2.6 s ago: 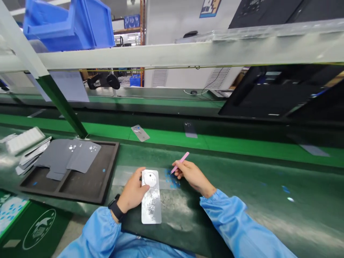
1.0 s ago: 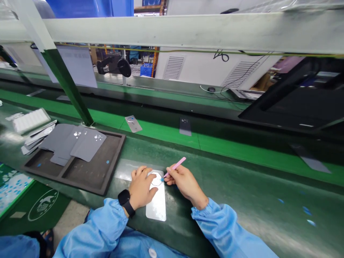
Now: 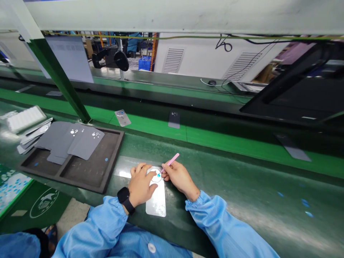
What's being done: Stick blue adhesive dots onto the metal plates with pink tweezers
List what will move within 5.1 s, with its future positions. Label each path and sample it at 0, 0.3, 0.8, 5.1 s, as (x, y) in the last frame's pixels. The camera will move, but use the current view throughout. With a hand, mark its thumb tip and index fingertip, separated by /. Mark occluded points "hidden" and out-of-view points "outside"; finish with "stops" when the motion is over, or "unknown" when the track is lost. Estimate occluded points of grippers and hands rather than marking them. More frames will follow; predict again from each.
pink tweezers: (170, 163) (170, 162) (170, 162) (55, 157)
right hand: (161, 164)/(162, 168) (161, 165)/(162, 168) (162, 166)/(163, 169) (73, 172)/(56, 167)

